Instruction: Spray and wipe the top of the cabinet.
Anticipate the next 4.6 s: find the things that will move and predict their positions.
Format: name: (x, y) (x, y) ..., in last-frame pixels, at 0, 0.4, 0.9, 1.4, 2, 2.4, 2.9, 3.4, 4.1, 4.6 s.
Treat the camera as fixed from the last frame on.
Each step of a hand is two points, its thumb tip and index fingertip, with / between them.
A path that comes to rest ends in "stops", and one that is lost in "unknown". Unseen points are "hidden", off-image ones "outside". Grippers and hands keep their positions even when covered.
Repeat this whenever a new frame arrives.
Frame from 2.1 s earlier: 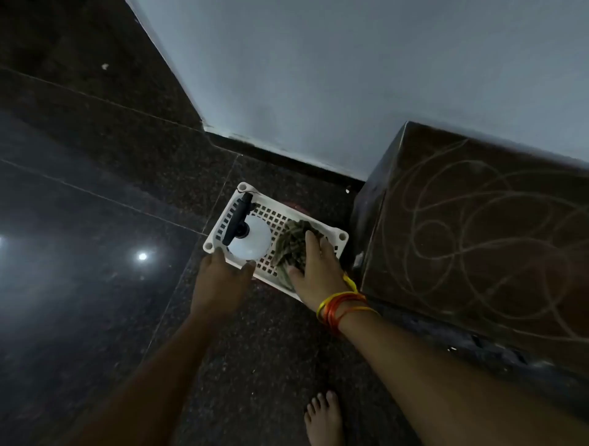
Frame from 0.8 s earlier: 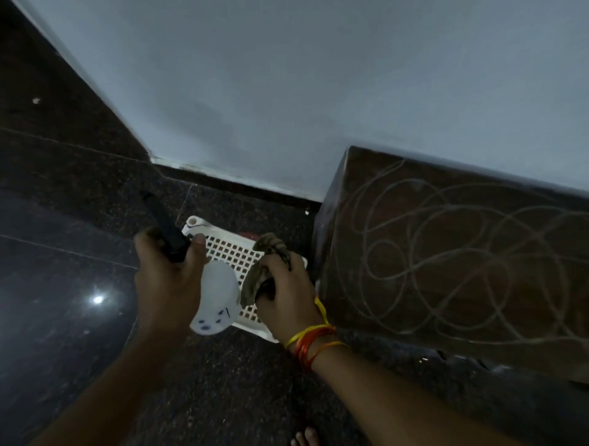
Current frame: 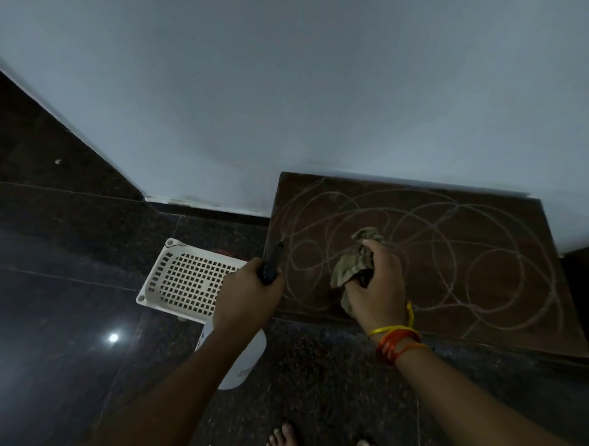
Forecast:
white spray bottle with black nozzle: (239, 340) (243, 341) (221, 399) (252, 405) (324, 341) (307, 361) (234, 392) (194, 417) (293, 372) (266, 334)
olive striped cloth: (356, 265) (389, 274) (403, 291) (424, 292) (457, 289) (467, 298) (452, 295) (426, 288) (423, 270) (355, 266)
left hand: (281, 269)/(273, 285) (277, 258)/(274, 275) (274, 328)/(272, 334) (316, 354)/(312, 352) (367, 264)/(360, 281) (375, 324)/(368, 330) (301, 343)/(297, 337) (260, 354)/(254, 351) (333, 310)/(327, 318) (284, 274)/(283, 280)
right hand: (351, 275)/(362, 241) (384, 283)/(394, 247) (400, 300)/(409, 264) (421, 301)/(433, 265) (452, 298)/(469, 262) (457, 305)/(478, 271) (446, 303)/(463, 267) (423, 299)/(434, 262) (418, 281)/(431, 247) (336, 281)/(356, 252)

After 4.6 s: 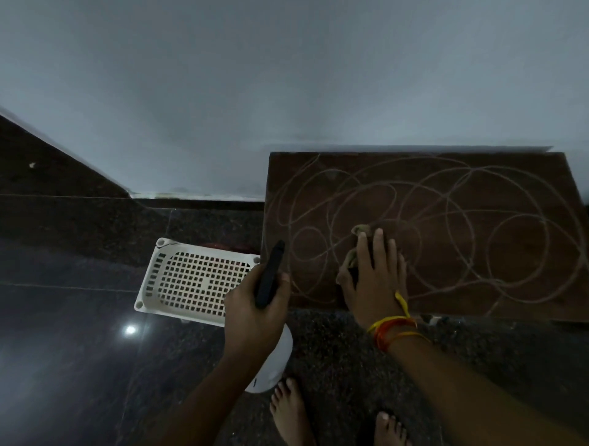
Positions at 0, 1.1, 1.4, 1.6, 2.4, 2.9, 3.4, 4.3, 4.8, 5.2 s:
white spray bottle with black nozzle: (271, 345) (224, 309) (218, 301) (215, 302) (217, 291) (218, 270) (216, 259) (221, 254) (235, 252) (251, 255)
olive striped cloth: (363, 252) (291, 247) (296, 226) (283, 247) (283, 241) (281, 225) (282, 206) (285, 160) (307, 190) (332, 179)
left hand: (284, 274)/(284, 282) (236, 246)/(238, 253) (227, 240)/(229, 248) (222, 242)/(225, 249) (227, 232)/(229, 240) (227, 212)/(227, 226) (223, 201)/(225, 216) (227, 199)/(228, 213) (238, 193)/(242, 206) (251, 190)/(256, 207)
right hand: (343, 270)/(362, 236) (274, 269)/(280, 238) (279, 239)/(290, 213) (259, 272)/(265, 239) (266, 265)/(275, 235) (265, 245)/(276, 217) (260, 225)/(277, 201) (268, 176)/(277, 151) (290, 207)/(301, 183) (314, 195)/(329, 172)

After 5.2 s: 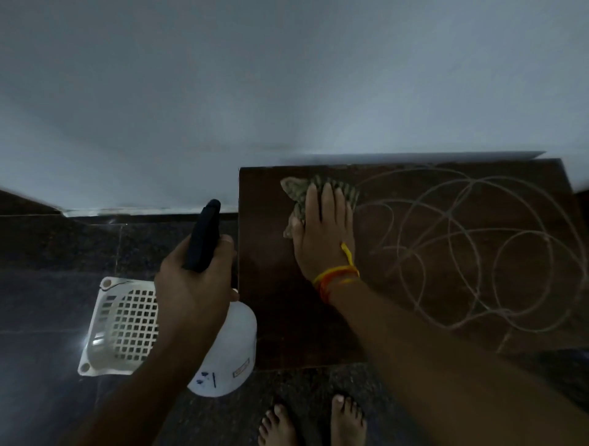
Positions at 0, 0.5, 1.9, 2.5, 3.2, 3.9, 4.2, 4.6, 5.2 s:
white spray bottle with black nozzle: (228, 333) (287, 353) (250, 418) outside outside outside (363, 440) (383, 402) (391, 343)
olive striped cloth: (319, 200) (327, 182) (319, 247) (273, 302) (351, 317) (388, 291) (399, 287) (406, 304) (402, 257)
left hand: (220, 239)/(229, 260) (275, 253)/(281, 267) (234, 306)/(242, 320) (202, 352)/(211, 363) (281, 337)/(287, 354) (336, 323)/(339, 337) (360, 312)/(364, 327) (369, 290)/(373, 304) (371, 240)/(373, 249)
right hand: (298, 222)/(315, 191) (313, 199)/(324, 168) (300, 271)/(307, 234) (255, 334)/(257, 291) (342, 347)/(339, 308) (375, 316)/(379, 279) (384, 311)/(389, 276) (394, 335)/(395, 296) (391, 284)/(393, 248)

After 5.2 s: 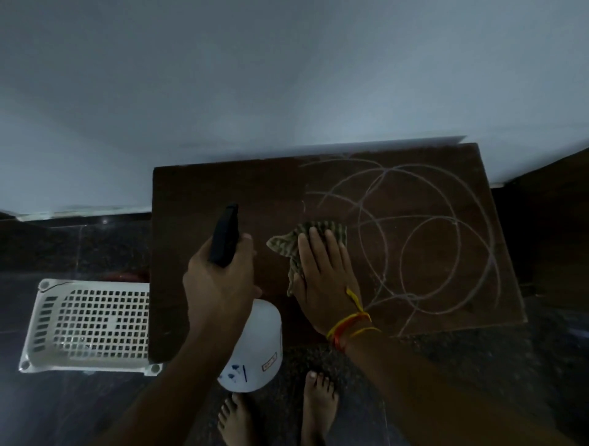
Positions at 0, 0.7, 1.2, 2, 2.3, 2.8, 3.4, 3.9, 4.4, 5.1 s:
white spray bottle with black nozzle: (253, 329) (262, 312) (266, 305) (275, 314) (280, 318) (286, 364) outside outside (348, 429) (366, 407)
olive striped cloth: (311, 246) (308, 203) (305, 185) (330, 189) (329, 176) (331, 212) (335, 258) (343, 261) (345, 269) (372, 299)
left hand: (241, 233)/(245, 242) (251, 222)/(256, 231) (254, 216)/(257, 224) (263, 223)/(268, 235) (270, 226)/(273, 234) (280, 262)/(283, 269) (265, 321)/(270, 337) (289, 336)/(294, 346) (331, 310)/(337, 323) (348, 294)/(353, 308)
right hand: (298, 273)/(305, 239) (295, 229)/(299, 194) (295, 212)/(298, 177) (321, 217)/(325, 181) (320, 203)/(325, 169) (321, 238)/(325, 203) (324, 285)/(330, 249) (332, 286)/(337, 250) (331, 295)/(330, 258) (381, 337)/(371, 302)

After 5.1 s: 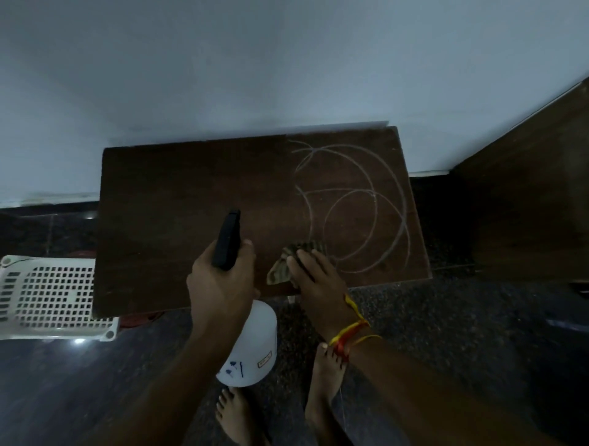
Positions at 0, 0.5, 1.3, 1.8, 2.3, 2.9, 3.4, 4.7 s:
white spray bottle with black nozzle: (252, 328) (295, 339) (326, 321) (286, 339) (231, 361) (326, 334) (336, 321) (278, 303)
olive striped cloth: (297, 261) (376, 218) (434, 208) (433, 216) (416, 216) (447, 201) (406, 203) (311, 227)
left hand: (244, 240)/(248, 251) (300, 257)/(300, 277) (367, 248)/(361, 265) (347, 299)/(340, 300) (299, 331)/(295, 336) (370, 271)/(370, 277) (354, 247)/(351, 254) (274, 232)/(278, 239)
right hand: (305, 295)/(295, 263) (378, 237)/(381, 207) (435, 226)/(447, 195) (435, 234)/(448, 203) (418, 233)/(430, 203) (451, 212)/(467, 184) (409, 218)/(419, 188) (298, 253)/(305, 224)

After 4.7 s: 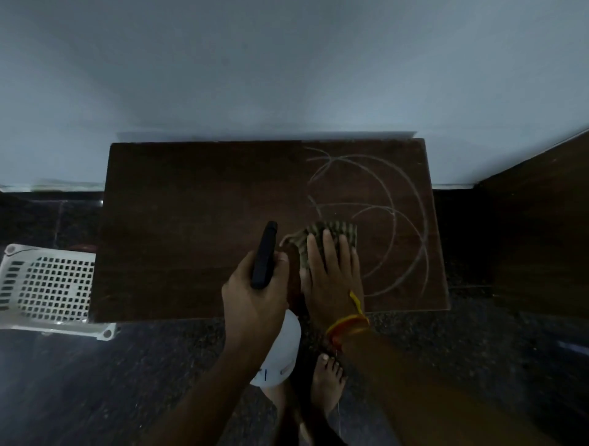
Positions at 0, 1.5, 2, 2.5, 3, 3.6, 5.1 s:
white spray bottle with black nozzle: (280, 336) (242, 249) (248, 244) (244, 263) (247, 286) (311, 279) (363, 270)
olive striped cloth: (322, 243) (314, 182) (311, 156) (337, 154) (345, 156) (355, 165) (414, 172)
left hand: (282, 254)/(286, 264) (251, 180)/(250, 188) (258, 176)/(260, 181) (253, 190)/(252, 198) (255, 206)/(256, 218) (307, 201)/(310, 208) (352, 186)/(356, 197)
right hand: (306, 271)/(315, 239) (299, 205)/(309, 179) (297, 181)/(306, 152) (323, 175)/(335, 149) (332, 178)/(342, 151) (340, 189)/(349, 160) (400, 195)/(412, 165)

